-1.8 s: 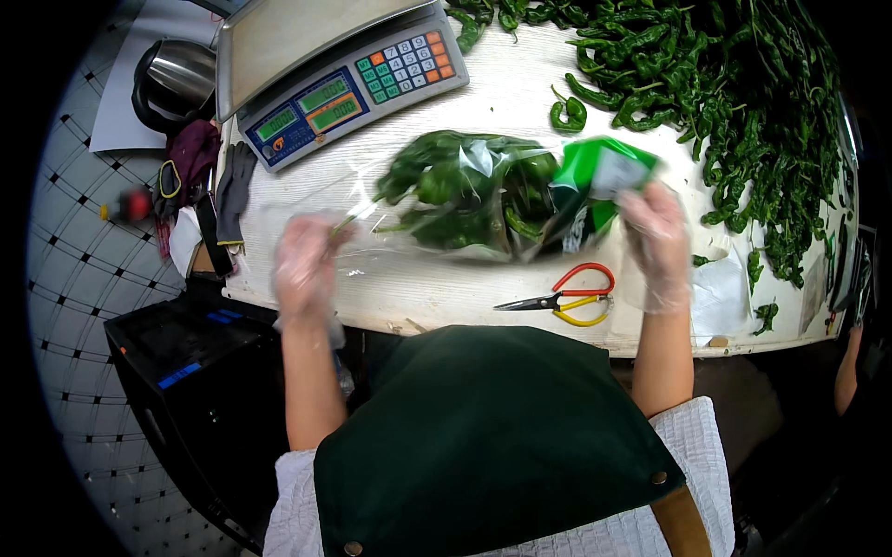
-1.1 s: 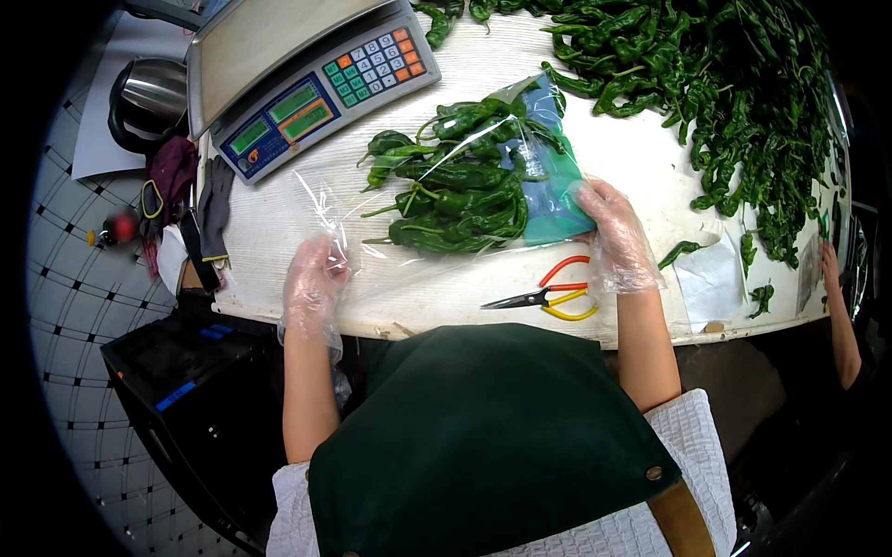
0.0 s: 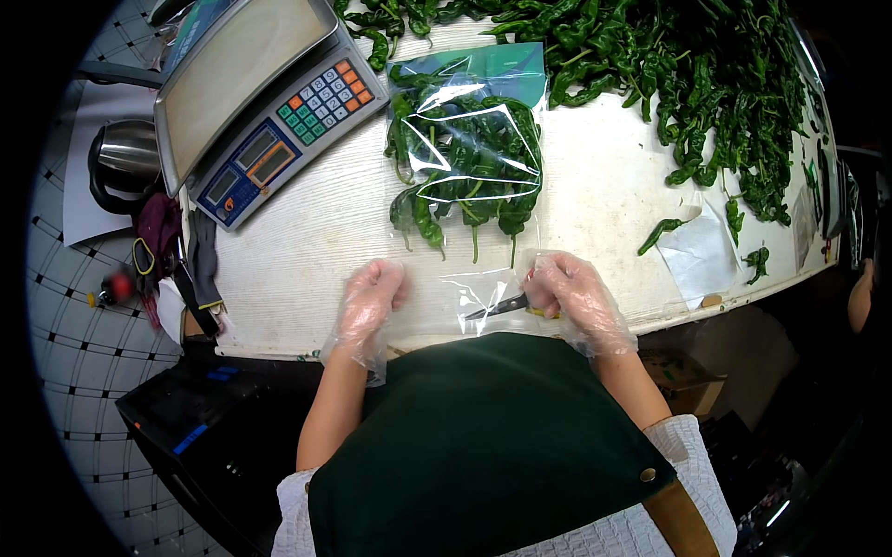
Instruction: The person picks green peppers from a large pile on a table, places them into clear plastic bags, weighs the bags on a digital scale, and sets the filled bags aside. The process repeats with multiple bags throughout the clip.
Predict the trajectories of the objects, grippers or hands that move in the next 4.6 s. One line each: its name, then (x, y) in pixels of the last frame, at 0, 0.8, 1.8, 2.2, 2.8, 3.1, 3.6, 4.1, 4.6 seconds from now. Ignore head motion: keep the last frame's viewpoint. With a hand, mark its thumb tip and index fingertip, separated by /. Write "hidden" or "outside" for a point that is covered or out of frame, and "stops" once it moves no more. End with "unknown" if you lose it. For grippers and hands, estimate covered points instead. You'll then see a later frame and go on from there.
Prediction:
clear plastic bag of green peppers: (467, 167) (429, 325) (235, 66) (229, 71) (235, 71) (237, 72) (223, 75) (237, 57) (260, 58)
left hand: (398, 266)/(401, 275) (231, 329)/(254, 353) (275, 238)/(285, 237) (286, 232)/(287, 227) (258, 191)/(268, 199) (259, 197)/(268, 205) (265, 183)/(275, 192) (259, 191)/(274, 197) (310, 229)/(303, 219)
right hand: (539, 267)/(534, 275) (718, 244)/(686, 268) (337, 108)/(333, 90) (275, 231)/(268, 220) (327, 261)/(341, 251) (376, 250)/(368, 237) (272, 233)/(272, 224) (543, 203)/(560, 205) (655, 304)/(656, 292)

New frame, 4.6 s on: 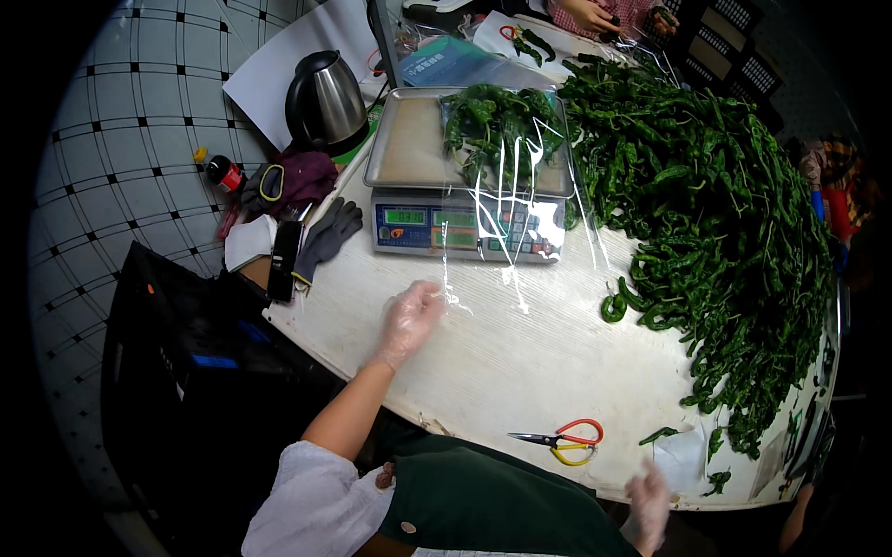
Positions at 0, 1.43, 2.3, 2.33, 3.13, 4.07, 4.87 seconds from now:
clear plastic bag of green peppers: (505, 153) (511, 144) (569, 142) (554, 145) (131, 388) hidden hidden
left hand: (445, 298)/(441, 287) (424, 142)/(411, 148) (441, 170)/(410, 115) (426, 192)/(395, 127) (109, 419)/(116, 420) (515, 298)/(515, 277) (422, 68)/(410, 61)
right hand: (632, 484)/(636, 476) (609, 145)/(616, 156) (606, 233)/(577, 221) (604, 239)/(568, 231) (581, 317)/(549, 322) (552, 384)/(546, 386) (509, 369)/(517, 349)

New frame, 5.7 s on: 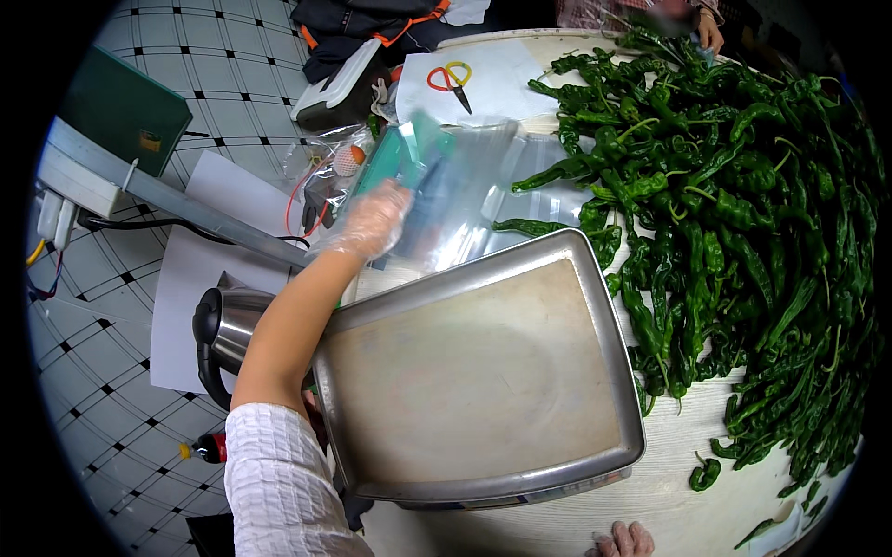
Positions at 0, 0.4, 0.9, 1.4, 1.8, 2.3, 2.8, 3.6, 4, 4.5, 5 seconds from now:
clear plastic bag with teal header: (453, 192) (450, 188) (453, 196) (435, 94) hidden outside outside outside outside outside outside
bunch of clear plastic bags with teal headers: (453, 198) (449, 192) (451, 200) (433, 106) hidden (506, 552) outside outside stops
left hand: (398, 213)/(402, 201) (387, 223)/(373, 205) (355, 214)/(353, 213) (327, 87)/(321, 69) unknown
right hand: (595, 553)/(602, 534) (593, 551)/(601, 532) (589, 554)/(598, 536) (588, 555)/(605, 532) (586, 542)/(613, 510) (694, 554)/(637, 526) (584, 533)/(585, 513) outside/(577, 542) (521, 542)/(536, 486) (802, 422)/(827, 385) (773, 432)/(803, 382)

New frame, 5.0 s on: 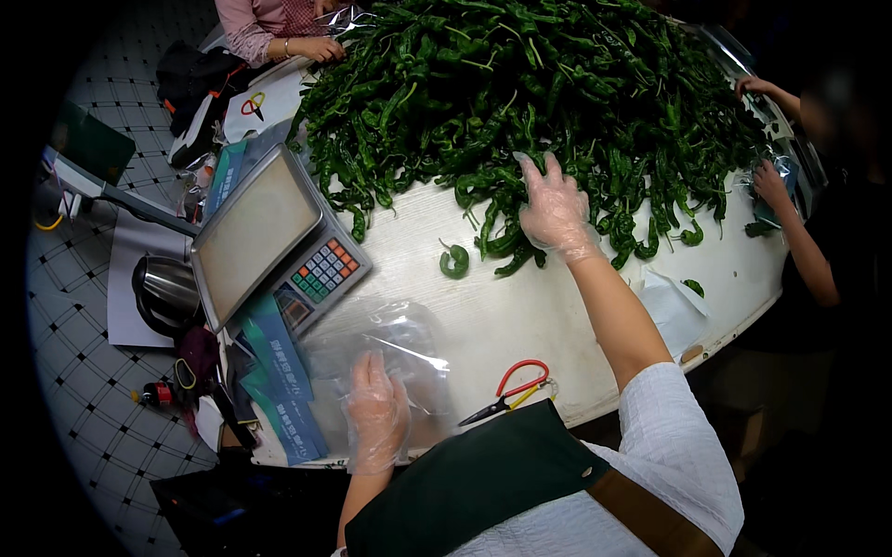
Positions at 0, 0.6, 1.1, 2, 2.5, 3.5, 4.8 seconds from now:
clear plastic bag with teal header: (346, 365) (353, 363) (376, 362) (373, 366) (370, 366) (370, 370) (360, 379)
handful of long green peppers: (546, 188) (595, 242) (466, 387) (355, 364) stops
small handful of green peppers: hidden hidden hidden hidden (538, 240) (556, 252) (451, 381)
left hand: (390, 380)/(378, 352) (396, 378)/(390, 341) (444, 409)/(438, 356) (422, 398)/(410, 337) (419, 395)/(407, 337) (425, 395)/(409, 342) (432, 393)/(412, 331)
right hand: (527, 209)/(526, 158) (618, 217)/(572, 197) (450, 381)/(429, 385) (539, 174)/(555, 153) (561, 198)/(578, 163) (569, 273)/(553, 237) (475, 393)/(448, 363)

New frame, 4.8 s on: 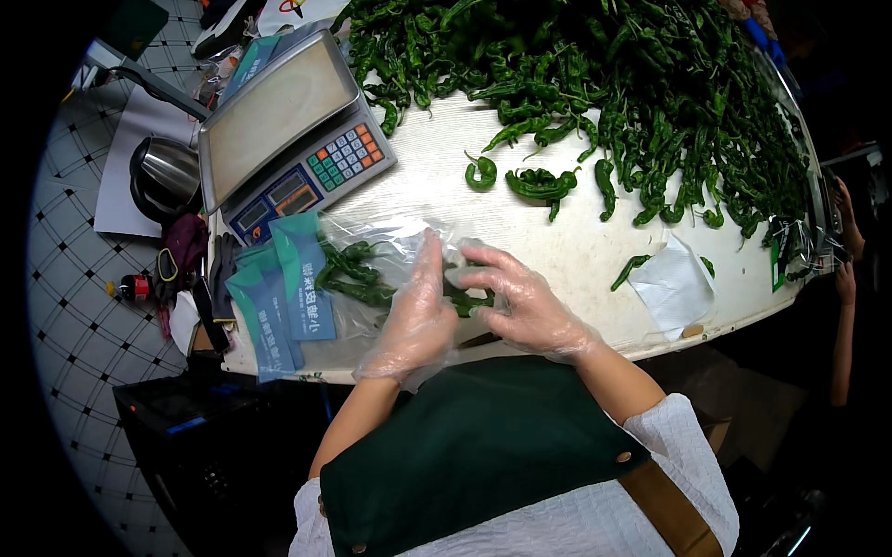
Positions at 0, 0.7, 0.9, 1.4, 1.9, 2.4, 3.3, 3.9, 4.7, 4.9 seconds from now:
small handful of green peppers: (467, 290) (380, 276) (387, 273) hidden hidden hidden hidden hidden hidden hidden
bunch of curved green peppers: (541, 185) (541, 185) (530, 187) (481, 282) (375, 307) (375, 307) (375, 307) (375, 307) hidden hidden
handful of slender green peppers: hidden hidden hidden hidden hidden (537, 128) (569, 204) (540, 190) (582, 222) (534, 282)
left hand: (438, 304)/(431, 232) (418, 312)/(429, 241) (427, 311)/(433, 238) (451, 299)/(459, 238) (455, 332)/(478, 301) (442, 323)/(442, 266) (442, 320)/(448, 266) (442, 321)/(449, 267) (443, 317)/(450, 261) (440, 317)/(442, 258)
right hand: (486, 312)/(465, 272) (420, 299)/(400, 271) (534, 191)/(529, 159) (502, 286)/(486, 259) (475, 184)/(478, 165) (463, 302)/(449, 259) (598, 196)/(603, 181) (550, 186)/(554, 163) (584, 251)/(592, 201) (547, 321)/(526, 269)

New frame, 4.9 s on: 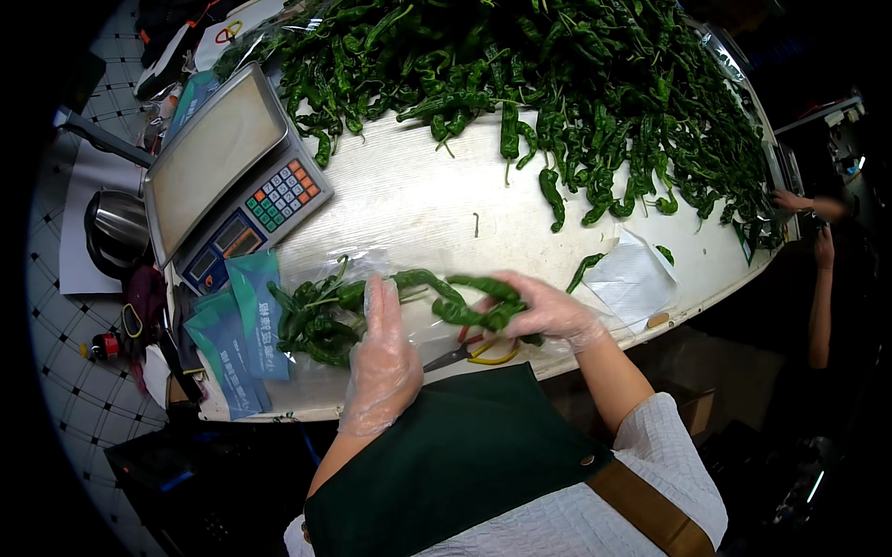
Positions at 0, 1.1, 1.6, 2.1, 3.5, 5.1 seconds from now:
handful of wrinkled green peppers: (548, 184) (548, 184) (541, 168) (516, 138) (442, 298) hidden
left hand: (395, 345)/(388, 287) (376, 346)/(380, 282) (383, 339)/(385, 277) (386, 342)/(384, 283) (402, 360)/(395, 304) (408, 361)/(398, 307)
right hand: (502, 336)/(476, 285) (510, 193)/(511, 181) (541, 189)/(554, 155) (515, 154)/(532, 102) (480, 308)/(473, 283) (423, 352)/(401, 325)

